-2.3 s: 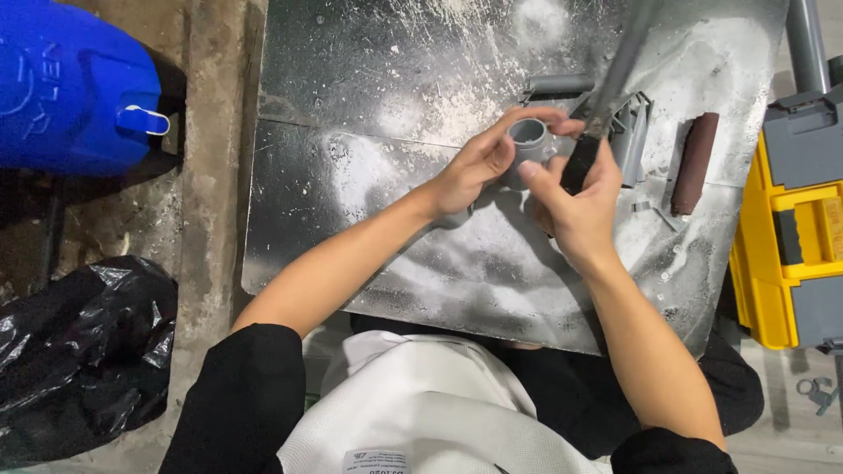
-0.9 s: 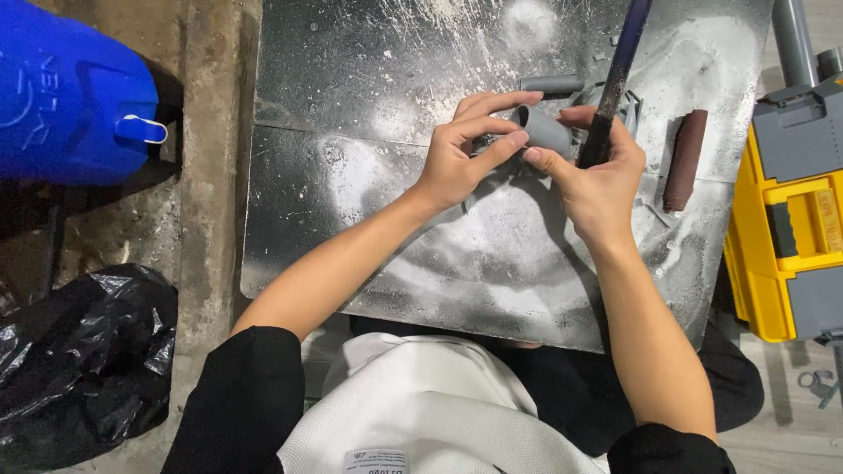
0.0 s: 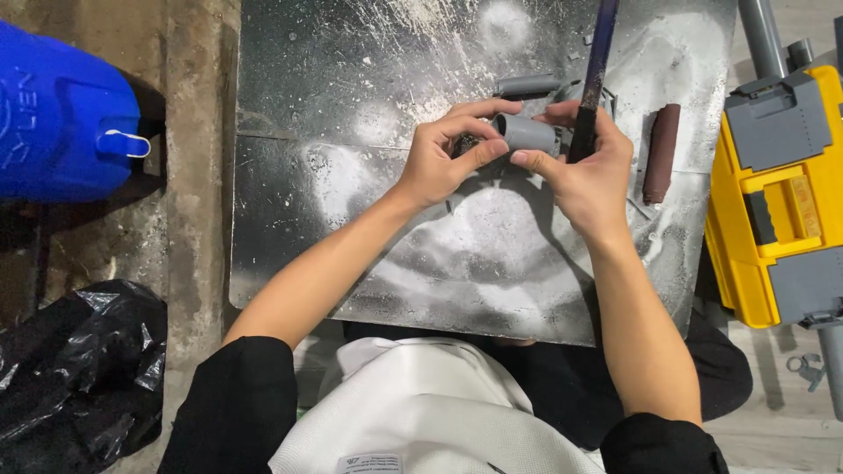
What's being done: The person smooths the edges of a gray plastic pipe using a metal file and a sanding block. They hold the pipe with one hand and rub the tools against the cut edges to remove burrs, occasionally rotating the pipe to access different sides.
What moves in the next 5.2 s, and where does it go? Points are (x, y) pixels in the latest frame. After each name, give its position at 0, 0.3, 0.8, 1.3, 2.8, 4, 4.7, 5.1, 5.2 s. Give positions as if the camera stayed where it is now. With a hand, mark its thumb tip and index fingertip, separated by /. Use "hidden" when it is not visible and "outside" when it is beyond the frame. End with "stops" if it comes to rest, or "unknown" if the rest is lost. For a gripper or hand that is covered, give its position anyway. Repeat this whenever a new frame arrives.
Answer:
short gray plastic pipe: (526, 136) (525, 138) (529, 143) (527, 138) (531, 127) (464, 131) (494, 145) stops
long metal file with black handle: (599, 55) (592, 54) (588, 56) (594, 55) (601, 50) (481, 75) (480, 106) stops
reddish-brown sandpaper roll: (661, 153) (661, 153) (661, 153) (661, 153) (661, 153) (661, 153) (674, 122) (572, 138) (566, 142)
left hand: (512, 145)/(509, 142) (509, 145)/(509, 145) (510, 152)/(503, 152) (504, 141)/(499, 147) (466, 105)/(475, 143) (481, 129)/(498, 117) (513, 166)/(526, 127) (497, 137)/(517, 132) (495, 138)/(515, 127)
right hand: (507, 149)/(550, 110) (511, 153)/(549, 113) (509, 160)/(546, 115) (511, 153)/(550, 117) (512, 144)/(558, 115) (515, 154)/(532, 119) (673, 123)/(695, 126) (555, 140)/(556, 105) (551, 150)/(559, 120)

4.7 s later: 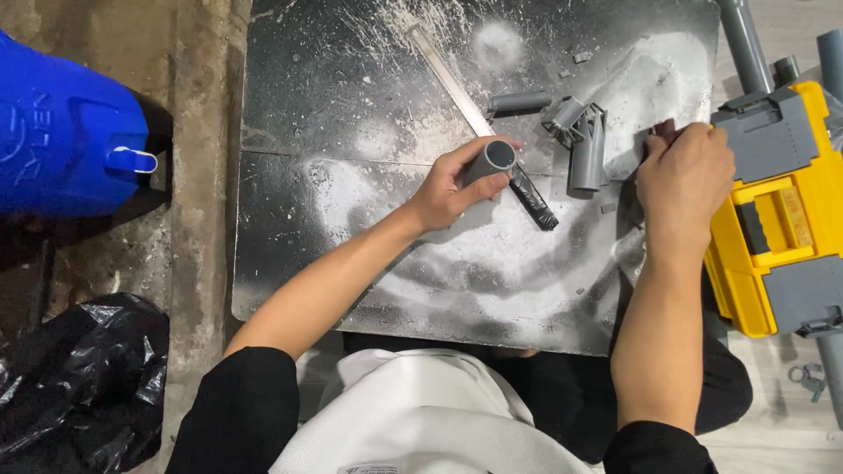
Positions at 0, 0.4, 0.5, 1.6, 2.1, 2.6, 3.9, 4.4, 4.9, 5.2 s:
short gray plastic pipe: (489, 163) (490, 168) (486, 165) (478, 188) (479, 187) (479, 189) (474, 180) (457, 153) (480, 155) (480, 159)
reddish-brown sandpaper roll: (661, 140) (561, 157) (556, 160) (541, 203) (540, 201) (541, 204) (549, 195) (605, 168) (527, 160) (521, 159)
left hand: (507, 183)/(520, 146) (491, 156)/(511, 150) (490, 156)/(509, 146) (504, 182)/(511, 176) (504, 186)/(511, 178) (505, 185)/(510, 176) (496, 172)/(504, 166) (479, 154)/(486, 136) (502, 170)/(507, 131) (501, 173)/(504, 134)
right hand: (660, 140)/(681, 144) (546, 158)/(547, 126) (543, 168)/(549, 140) (516, 206)/(515, 192) (516, 206)/(518, 187) (517, 207)/(521, 189) (543, 203)/(549, 181) (593, 187)/(609, 157) (528, 160)/(534, 137) (523, 158)/(527, 143)

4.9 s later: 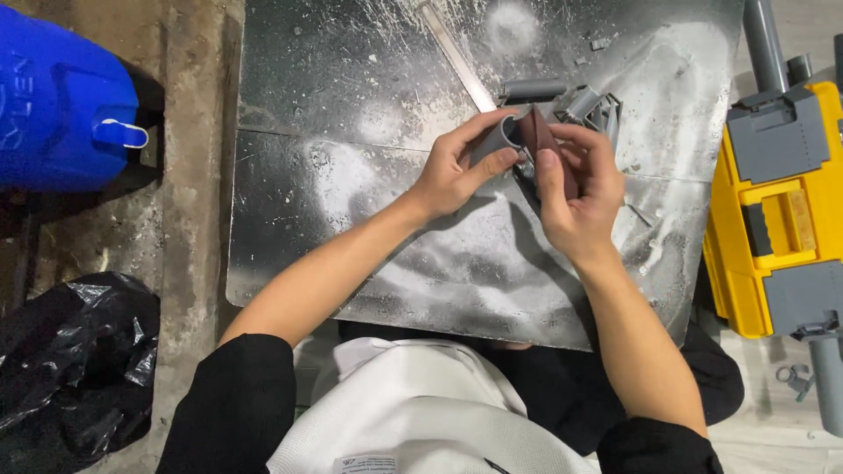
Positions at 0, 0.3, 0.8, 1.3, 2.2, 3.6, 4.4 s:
short gray plastic pipe: (494, 142) (493, 146) (495, 147) (498, 147) (485, 165) (492, 181) (493, 181)
reddish-brown sandpaper roll: (548, 150) (541, 149) (548, 143) (586, 130) (557, 169) (541, 192) (541, 194)
left hand: (517, 159)/(524, 118) (514, 162)/(519, 120) (516, 162)/(520, 122) (518, 166)/(527, 124) (498, 147)/(518, 146) (513, 163)/(518, 179) (514, 161)/(514, 184)
right hand: (546, 150)/(553, 125) (540, 147)/(545, 131) (539, 137)/(541, 123) (585, 126)/(588, 110) (557, 163)/(554, 151) (541, 181)/(534, 182) (544, 181)/(536, 185)

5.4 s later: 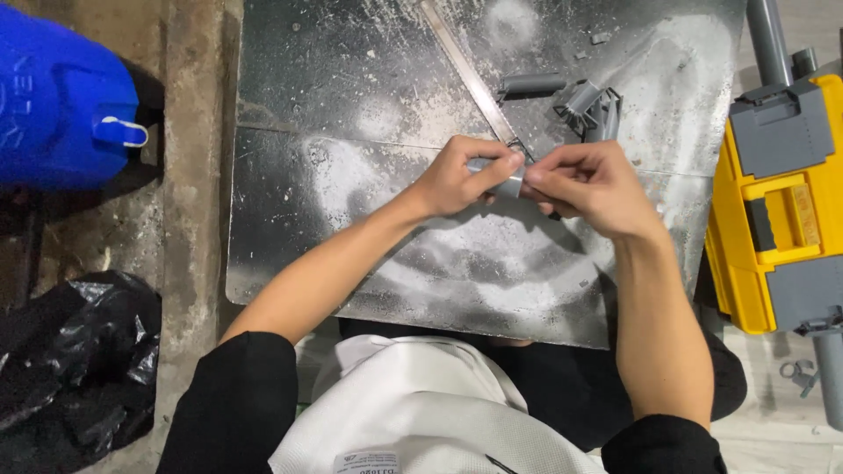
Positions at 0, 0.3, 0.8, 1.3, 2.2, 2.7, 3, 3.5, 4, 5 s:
short gray plastic pipe: (495, 175) (495, 174) (492, 174) (488, 172) (481, 145) (478, 153) (484, 158) stops
reddish-brown sandpaper roll: (540, 191) (538, 189) (537, 189) (535, 185) (558, 143) (552, 167) (555, 168) (560, 164) (559, 163) (557, 170)
left hand: (518, 156)/(522, 179) (516, 155)/(516, 180) (512, 155)/(514, 179) (509, 151)/(509, 177) (489, 114)/(512, 121) (493, 122)/(508, 135) (503, 131)/(511, 147) (507, 129)/(511, 150) (506, 132)/(510, 149) (506, 141)/(513, 154)
right hand: (534, 175)/(527, 178) (532, 175)/(526, 181) (534, 177)/(528, 183) (534, 171)/(529, 177) (564, 128)/(559, 122) (528, 180)/(532, 147) (529, 170)/(535, 152) (540, 162)/(543, 152) (538, 160)/(541, 150) (527, 171)/(536, 154)

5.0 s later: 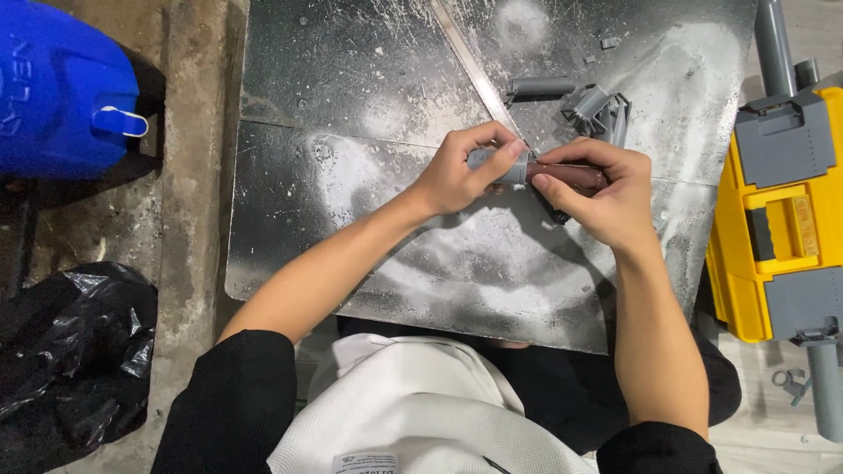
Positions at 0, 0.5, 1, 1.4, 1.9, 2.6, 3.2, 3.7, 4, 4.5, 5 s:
short gray plastic pipe: (498, 165) (501, 169) (503, 168) (502, 168) (498, 166) (494, 147) (485, 137) (487, 137) (485, 138) (490, 142) (491, 143)
reddish-brown sandpaper roll: (566, 175) (569, 179) (569, 180) (569, 180) (570, 176) (545, 161) stops
left hand: (517, 144)/(522, 158) (519, 151)/(525, 161) (520, 153)/(526, 161) (520, 151)/(525, 161) (517, 142)/(523, 158) (499, 128)/(518, 128) (485, 113)/(505, 125) (491, 114)/(505, 128) (490, 115)/(504, 131) (499, 118)/(510, 132) (499, 120)/(511, 139)
right hand: (537, 176)/(546, 159) (538, 178)/(547, 168) (537, 178)/(548, 169) (537, 178)/(549, 171) (541, 174)/(545, 164) (541, 154)/(544, 151) (540, 156)/(543, 153) (538, 150)/(541, 150) stops

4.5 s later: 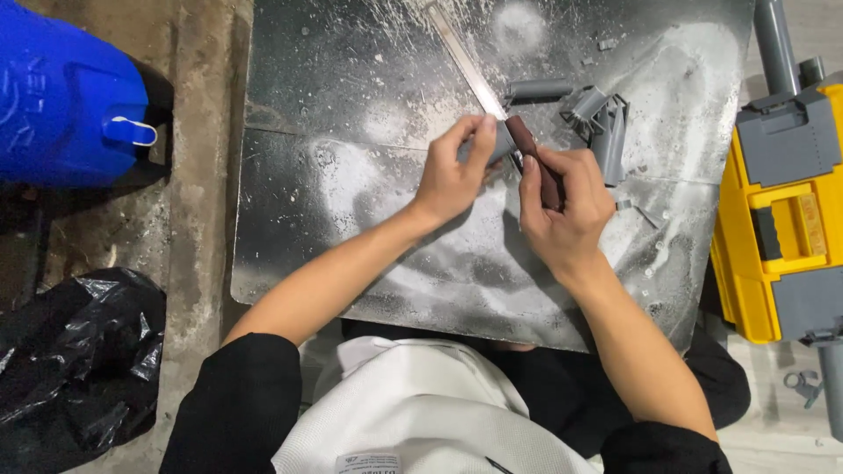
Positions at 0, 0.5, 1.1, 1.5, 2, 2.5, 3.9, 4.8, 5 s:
short gray plastic pipe: (487, 146) (489, 146) (485, 136) (482, 136) (495, 151) (504, 153) (486, 134) (494, 140) (492, 139)
long metal file with black handle: (490, 103) (490, 103) (490, 103) (490, 103) (490, 103) (490, 103) (482, 88) (544, 65) (520, 68)
reddish-brown sandpaper roll: (535, 162) (538, 162) (546, 157) (542, 158) (636, 122) (683, 108) (656, 122) stops
left hand: (496, 122)/(508, 136) (496, 124)/(509, 143) (485, 108)/(501, 134) (480, 108)/(499, 130) (497, 125)/(523, 142) (500, 136)/(538, 124) (471, 105)/(512, 104) (483, 113)/(514, 104) (482, 113)/(511, 103)
right hand: (533, 152)/(535, 149) (533, 151)/(538, 148) (545, 149)/(549, 149) (540, 148)/(545, 148) (630, 115)/(640, 111) (681, 102)/(696, 94) (513, 176)/(546, 158) (570, 148)/(559, 139) (541, 157)/(525, 150)

